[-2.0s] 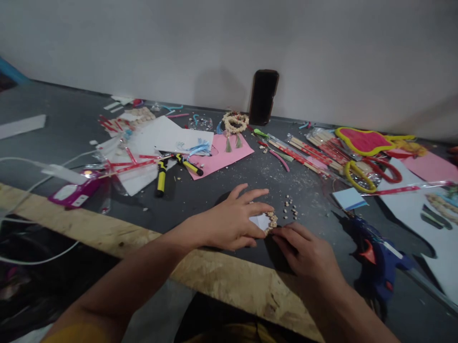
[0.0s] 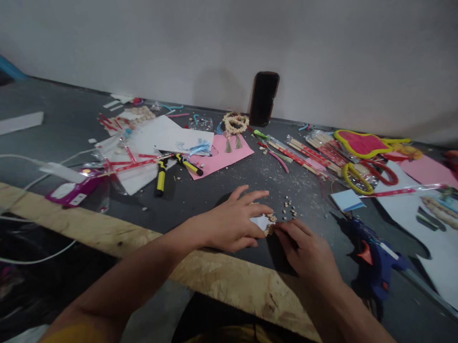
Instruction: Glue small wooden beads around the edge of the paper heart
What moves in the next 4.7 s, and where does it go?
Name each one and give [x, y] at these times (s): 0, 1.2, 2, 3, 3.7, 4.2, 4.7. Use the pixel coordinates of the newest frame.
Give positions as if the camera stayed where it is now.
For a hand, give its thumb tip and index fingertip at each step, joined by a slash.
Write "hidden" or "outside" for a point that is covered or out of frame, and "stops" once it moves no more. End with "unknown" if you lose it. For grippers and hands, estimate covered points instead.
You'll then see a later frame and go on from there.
left hand: [257, 242]/[261, 241] [256, 241]/[261, 240] [256, 234]/[265, 233] [246, 243]/[251, 228] [245, 243]/[250, 229] [249, 250]/[256, 234] [262, 268]/[268, 248]
right hand: [280, 230]/[273, 229] [285, 225]/[277, 216] [293, 242]/[282, 234] [272, 238]/[264, 230] [273, 238]/[265, 227] [275, 239]/[268, 229] [281, 238]/[271, 234]

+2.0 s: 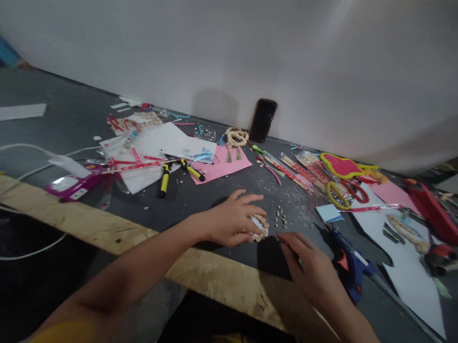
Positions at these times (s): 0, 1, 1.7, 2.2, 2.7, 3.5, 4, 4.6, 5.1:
left hand: [251, 237]/[259, 237] [241, 246]/[247, 232] [241, 246]/[246, 232] [244, 251]/[251, 237] [254, 268]/[260, 250] [246, 254]/[254, 240] [246, 214]/[256, 205] [268, 191]/[274, 197] [304, 163]/[306, 164]
right hand: [283, 244]/[273, 238] [265, 241]/[257, 234] [265, 241]/[259, 232] [267, 242]/[261, 234] [272, 242]/[263, 239] [284, 246]/[275, 239] [287, 253]/[275, 239] [343, 296]/[353, 292] [379, 303]/[373, 289]

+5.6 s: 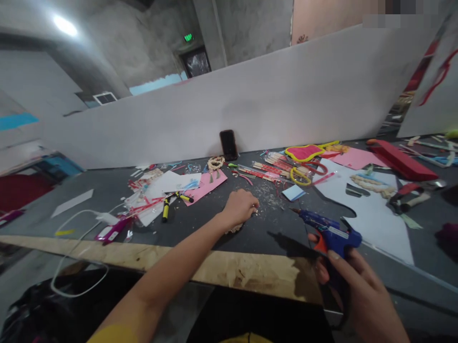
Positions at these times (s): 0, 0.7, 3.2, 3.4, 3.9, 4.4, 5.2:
blue hot glue gun: [331, 235] [324, 244] [280, 235] [276, 236] [278, 237] [276, 238] [307, 224]
small wooden bead: hidden hidden [234, 213] [239, 214] [242, 216] [242, 216] [227, 220]
left hand: [255, 209]/[257, 209] [248, 212]/[248, 214] [232, 208]/[237, 212] [237, 211]/[241, 215] [240, 213]/[244, 216] [241, 213]/[244, 216] [227, 220]/[230, 225]
right hand: [326, 250]/[318, 241] [317, 258]/[312, 249] [282, 253]/[284, 243] [280, 252]/[281, 245] [280, 256]/[281, 249] [280, 257]/[282, 250] [319, 224]/[335, 242]

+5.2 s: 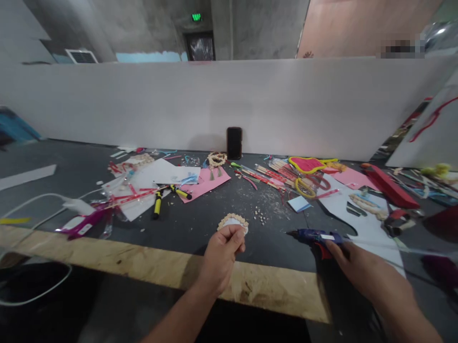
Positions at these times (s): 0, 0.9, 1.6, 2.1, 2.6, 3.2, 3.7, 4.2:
small wooden bead: [243, 230] [244, 237] [262, 247] [270, 254] [260, 256] [271, 259] hidden hidden
small wooden bead: hidden [261, 215] [265, 247] [272, 254] [262, 257] [272, 260] hidden hidden
left hand: [245, 230]/[244, 234] [244, 238]/[245, 241] [262, 244]/[261, 250] [270, 253]/[270, 260] [260, 253]/[259, 260] [261, 256]/[262, 254] [173, 230]/[172, 235] [126, 174]/[129, 173]
right hand: [329, 242]/[340, 260] [265, 217]/[264, 221] [270, 250]/[266, 254] [277, 257]/[273, 262] [273, 267]/[269, 250] [279, 266]/[272, 261] unknown

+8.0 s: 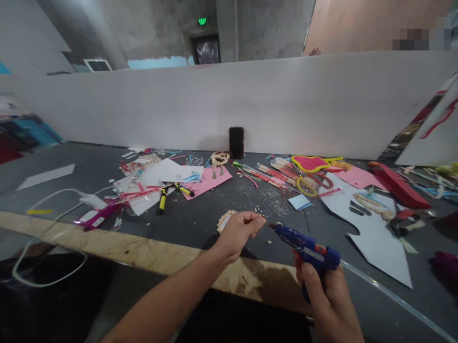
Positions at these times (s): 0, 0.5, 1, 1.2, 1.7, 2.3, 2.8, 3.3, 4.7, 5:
blue hot glue gun: [310, 251] [321, 234] [314, 237] stops
small wooden bead: [269, 241] [269, 241] [269, 241] [269, 241] [273, 239] [265, 242] [259, 249] [259, 252] [262, 241] [262, 241]
small wooden bead: [270, 243] [270, 243] [270, 243] [270, 243] [274, 240] [266, 243] [260, 250] [260, 253] [264, 242] [264, 242]
small wooden bead: [265, 221] [252, 222] [251, 238] [250, 241] [253, 241] [256, 246] [259, 250] [259, 252] [262, 240] [262, 240]
left hand: [268, 217]/[264, 224] [254, 219]/[252, 226] [250, 235]/[249, 241] [248, 237]/[248, 243] [253, 236]/[252, 244] [254, 241]/[254, 248] [259, 246]/[257, 251] [260, 248]/[258, 254] [251, 216]/[254, 216] [260, 215]/[260, 215]
right hand: [304, 264]/[300, 254] [322, 237]/[323, 247] [285, 243]/[282, 235] [274, 241]/[270, 235] [274, 239]/[270, 238] [270, 241]/[266, 243] [267, 253]/[261, 249] [267, 255]/[260, 252] [272, 249]/[268, 237] [297, 257]/[296, 244]

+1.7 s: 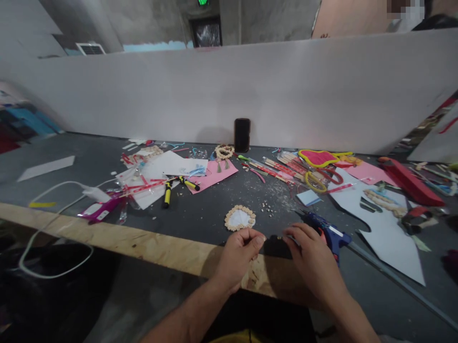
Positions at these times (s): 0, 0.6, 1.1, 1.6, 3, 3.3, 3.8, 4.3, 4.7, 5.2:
blue hot glue gun: [329, 235] [329, 235] [329, 235] [329, 235] [329, 235] [329, 235] [328, 233] [335, 253] [325, 261] [323, 263]
small wooden bead: [284, 236] [276, 239] [273, 247] [273, 250] [272, 237] stops
small wooden bead: [286, 237] [277, 240] [274, 248] [275, 251] [274, 239] stops
small wooden bead: [264, 238] [267, 243] [270, 247] [270, 249] [271, 236] stops
small wooden bead: hidden hidden hidden hidden hidden hidden [276, 215] [278, 237] [271, 234] [269, 235]
left hand: [266, 234]/[264, 241] [268, 238]/[265, 245] [272, 244]/[269, 249] [274, 246]/[271, 252] [260, 212]/[263, 212] [268, 210]/[268, 211] [273, 215]/[274, 218] [276, 235]/[276, 236] [273, 234]/[268, 233] [269, 234]/[266, 234]
right hand: [286, 236]/[281, 235] [281, 238]/[276, 240] [281, 251]/[274, 247] [283, 254]/[274, 250] [282, 246]/[278, 233] [312, 255]/[309, 242] [327, 244]/[335, 260] [348, 265]/[327, 259] [330, 275]/[313, 278] [324, 274]/[309, 271]

